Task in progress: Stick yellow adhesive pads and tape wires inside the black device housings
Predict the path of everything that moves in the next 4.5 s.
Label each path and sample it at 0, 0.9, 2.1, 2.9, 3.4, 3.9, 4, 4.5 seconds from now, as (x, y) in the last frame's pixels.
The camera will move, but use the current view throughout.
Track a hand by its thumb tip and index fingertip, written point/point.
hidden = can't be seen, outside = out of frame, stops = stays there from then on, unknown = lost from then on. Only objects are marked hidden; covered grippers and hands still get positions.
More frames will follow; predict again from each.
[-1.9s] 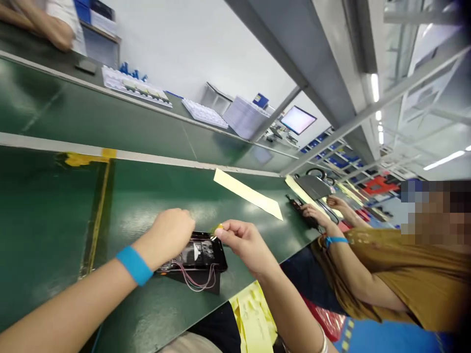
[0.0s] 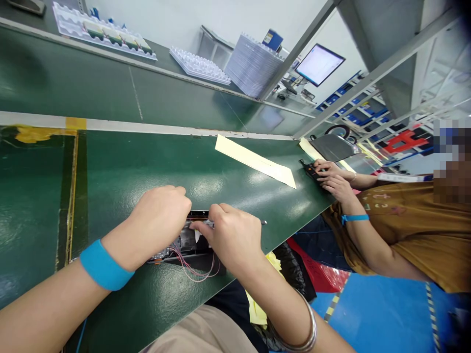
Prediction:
black device housing with circuit board and wires: (185, 240) (193, 239) (200, 248) (191, 247) (191, 238) (188, 241) stops
flat black work pad: (197, 266) (197, 266) (206, 269) (187, 260) stops
left hand: (172, 211)/(174, 220) (174, 209)/(175, 221) (187, 213)/(203, 204) (182, 208)/(198, 202) (179, 205)/(185, 210) (180, 206)/(188, 209) (180, 206)/(186, 210) (178, 205)/(182, 210)
right hand: (197, 223)/(211, 226) (205, 222)/(207, 214) (207, 226)/(204, 220) (194, 224)/(188, 221) (193, 247)/(192, 220) (178, 261)/(184, 221) (175, 263)/(182, 217) (181, 255)/(183, 216)

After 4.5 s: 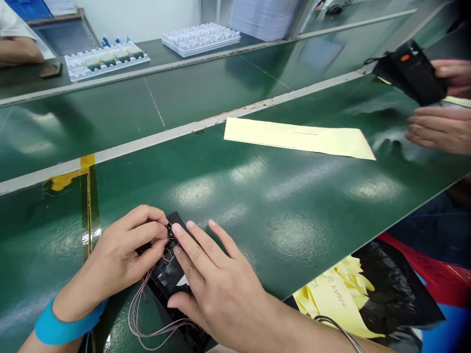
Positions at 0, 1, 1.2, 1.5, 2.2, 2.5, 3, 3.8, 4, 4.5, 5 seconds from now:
black device housing with circuit board and wires: (172, 277) (169, 278) (169, 282) (170, 285) (180, 276) (185, 270) (186, 268) stops
left hand: (163, 234)/(168, 241) (166, 237)/(173, 239) (169, 241)/(177, 242) (171, 239)/(178, 242) (162, 252)/(164, 252) (171, 236)/(166, 248) (157, 239)/(163, 240) (158, 237)/(160, 243) (157, 236)/(161, 239) (158, 232)/(162, 242) (152, 234)/(158, 236)
right hand: (167, 298)/(174, 244) (130, 344)/(170, 239) (128, 341)/(170, 239) (128, 332)/(170, 237) (191, 237)/(173, 237) (190, 226)/(179, 235) (177, 234)/(169, 232) (179, 234)/(170, 236) (180, 233)/(170, 233) (177, 233)/(171, 237) (176, 232)/(172, 240)

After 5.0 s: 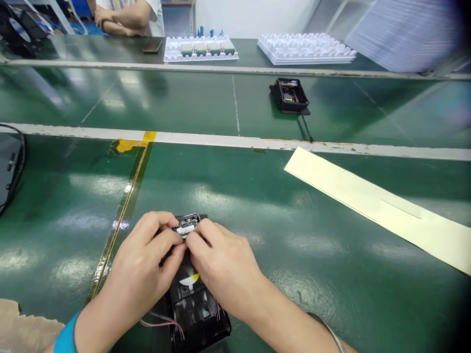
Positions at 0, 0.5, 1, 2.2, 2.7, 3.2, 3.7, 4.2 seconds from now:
black device housing with circuit board and wires: (194, 286) (192, 283) (191, 281) (190, 281) (192, 282) (205, 274) (189, 264) (188, 264)
flat black work pad: hidden (161, 325) (161, 325) (161, 325) (161, 325) (193, 286) (191, 292) (187, 312)
left hand: (178, 237)/(183, 243) (175, 232)/(177, 242) (174, 231)/(177, 240) (175, 230)/(181, 226) (176, 231)/(179, 224) (177, 237)/(177, 228) (166, 252)/(167, 236) (156, 257)/(161, 239)
right hand: (198, 244)/(191, 250) (198, 240)/(191, 250) (196, 238)/(191, 244) (198, 237)/(188, 214) (200, 246)/(190, 216) (210, 335)/(202, 305) (155, 307)/(189, 246) (177, 325)/(199, 251)

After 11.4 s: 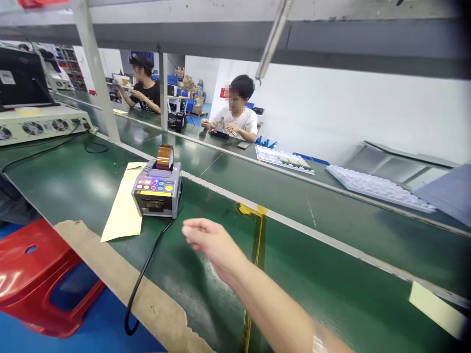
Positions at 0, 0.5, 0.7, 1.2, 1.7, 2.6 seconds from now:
piece of yellow translucent tape: hidden hidden (148, 210) outside outside outside
right hand: (181, 226)/(183, 225) (151, 198)/(152, 208) (151, 209)/(154, 217) outside outside outside

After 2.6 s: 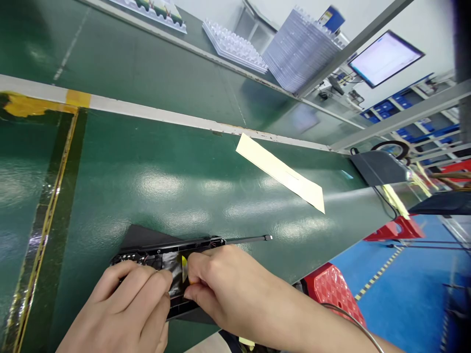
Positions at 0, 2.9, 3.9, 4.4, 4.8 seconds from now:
black device housing with circuit board and wires: (171, 275) (180, 277) (205, 286) (220, 273) (205, 249)
flat black work pad: (162, 267) (162, 267) (190, 280) (199, 279) (186, 262)
left hand: (163, 296)/(171, 299) (162, 305)/(173, 305) (158, 317)/(154, 294) (156, 260)/(159, 248) (161, 251)/(161, 261)
right hand: (192, 289)/(202, 291) (219, 285)/(211, 253) (212, 308)/(188, 286) (230, 270)/(215, 249) (199, 254)/(196, 246)

